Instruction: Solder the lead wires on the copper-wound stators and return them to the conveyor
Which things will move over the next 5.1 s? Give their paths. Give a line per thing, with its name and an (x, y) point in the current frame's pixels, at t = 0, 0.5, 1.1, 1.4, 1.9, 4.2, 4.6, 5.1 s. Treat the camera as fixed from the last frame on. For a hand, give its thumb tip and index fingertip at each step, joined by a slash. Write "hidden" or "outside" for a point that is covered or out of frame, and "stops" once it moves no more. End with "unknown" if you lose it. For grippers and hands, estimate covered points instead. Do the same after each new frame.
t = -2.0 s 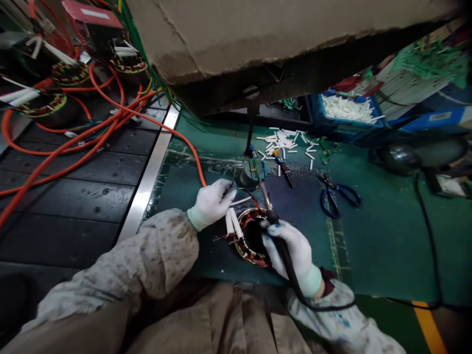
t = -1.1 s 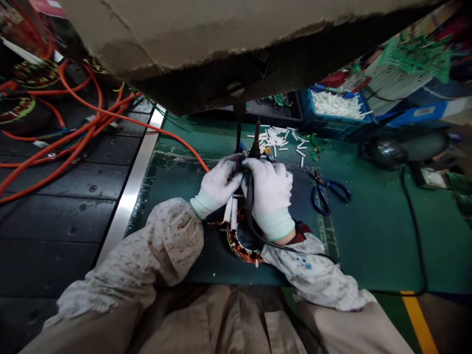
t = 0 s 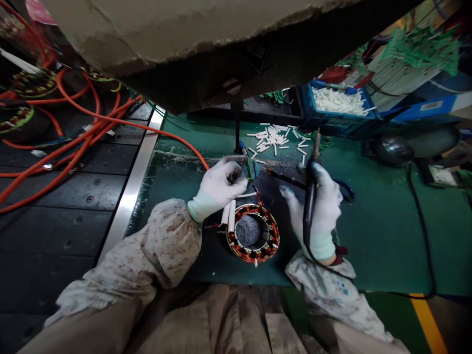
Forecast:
black soldering iron: (312, 177) (292, 217) (291, 216) (265, 173) (264, 183) hidden (291, 208) (262, 175)
small flux brush: (284, 178) (284, 190) stops
left hand: (243, 177)/(240, 180) (242, 178)/(239, 183) (243, 178)/(241, 183) (244, 179)/(244, 180) (243, 178)/(243, 182) (243, 171)/(242, 173) stops
right hand: (291, 191)/(310, 169) (282, 220)/(279, 210) (284, 217)/(278, 208) (258, 184)/(258, 167) (262, 185)/(257, 174) unknown

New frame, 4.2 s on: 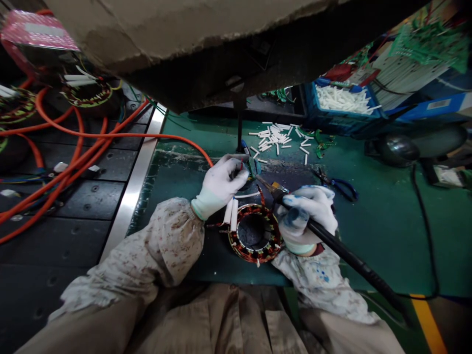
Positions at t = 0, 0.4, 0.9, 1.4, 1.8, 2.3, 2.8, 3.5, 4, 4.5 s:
black soldering iron: hidden (295, 209) (265, 175) (294, 210) (292, 211) (255, 169) (293, 203) (293, 208) (258, 158) (254, 265)
left hand: (245, 171)/(244, 173) (247, 171)/(245, 174) (245, 169)/(246, 170) (243, 170)/(243, 172) (243, 170)/(243, 171) (243, 172)/(247, 172) (242, 168)/(244, 168) (244, 168)/(245, 169) (244, 168)/(245, 169) (254, 178)/(250, 152)

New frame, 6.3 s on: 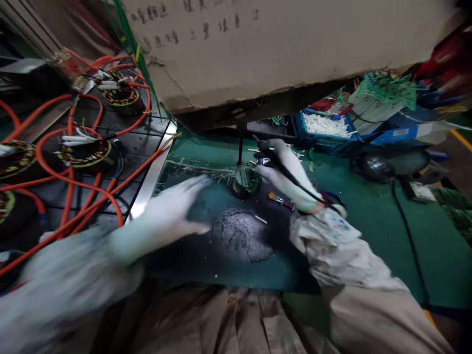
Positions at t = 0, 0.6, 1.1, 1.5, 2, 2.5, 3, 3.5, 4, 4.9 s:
black soldering iron: (271, 154) (271, 216) (282, 204) (286, 212) (244, 233) (273, 232) (264, 214) (255, 190) (280, 175) (266, 178)
copper-wound stator with orange cable: (87, 154) (87, 154) (78, 165) (186, 204) (223, 228) (248, 238) (253, 237) stops
left hand: (203, 236)/(204, 189) (249, 198)/(252, 167) (107, 166)/(104, 152) (205, 218)/(203, 202) (207, 193)/(199, 182) (206, 239)/(195, 238) (230, 220)/(227, 218) (234, 201)/(236, 187) (238, 193)/(238, 197) (240, 192)/(235, 203)
right hand: (257, 170)/(260, 149) (267, 228)/(268, 219) (268, 210)/(283, 200) (269, 213)/(285, 206) (244, 236)/(240, 233) (266, 239)/(268, 239) (251, 219)/(259, 213) (233, 194)/(246, 189) (259, 178)/(278, 175) (243, 185)/(265, 178)

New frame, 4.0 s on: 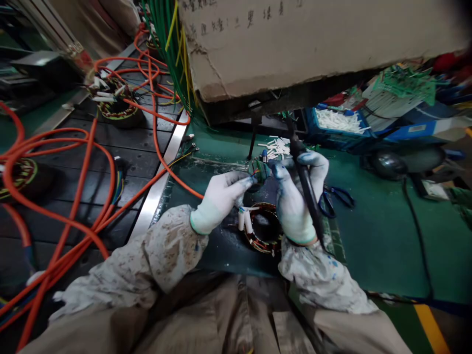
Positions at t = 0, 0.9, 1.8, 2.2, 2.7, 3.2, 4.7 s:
black soldering iron: (300, 163) (285, 167) (288, 173) (289, 172) (279, 176) (268, 175) (277, 175)
left hand: (255, 182)/(253, 187) (257, 180)/(250, 192) (259, 184)/(253, 194) (260, 182)/(255, 187) (259, 208)/(256, 195) (249, 186)/(244, 190) (254, 177)/(250, 177)
right hand: (278, 166)/(297, 164) (262, 173)/(283, 167) (267, 178)/(286, 171) (268, 179)/(288, 173) (259, 187)/(275, 175) (247, 191)/(263, 169) (267, 183)/(274, 169)

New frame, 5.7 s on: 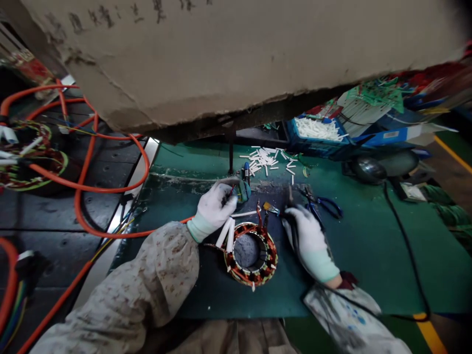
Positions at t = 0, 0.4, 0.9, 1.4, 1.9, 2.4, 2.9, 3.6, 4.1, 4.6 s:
black soldering iron: (291, 216) (277, 206) (284, 229) (283, 250) (284, 246) (252, 204) (262, 197) (265, 196) (274, 204) (274, 254)
small flux brush: (274, 210) (255, 198) (274, 192) stops
right hand: (289, 218)/(288, 209) (275, 215)/(271, 210) (279, 228)/(284, 216) (273, 245)/(270, 236) (271, 239)/(269, 231) (249, 210)/(245, 198) (249, 205)/(254, 190) (248, 205)/(258, 187) (261, 213)/(263, 205) (266, 247)/(260, 248)

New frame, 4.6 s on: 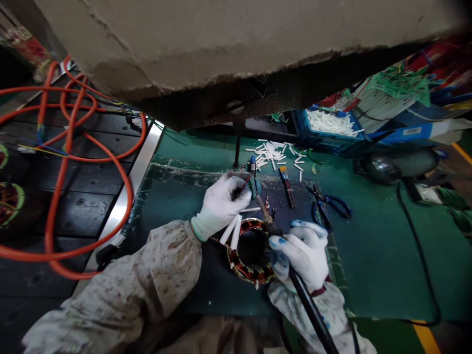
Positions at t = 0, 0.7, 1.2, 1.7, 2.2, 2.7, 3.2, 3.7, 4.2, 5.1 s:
black soldering iron: (284, 254) (299, 230) (299, 236) (298, 242) (274, 201) (270, 187) (266, 189) (267, 187) (287, 235) hidden
right hand: (275, 246)/(268, 246) (281, 237)/(291, 235) unknown

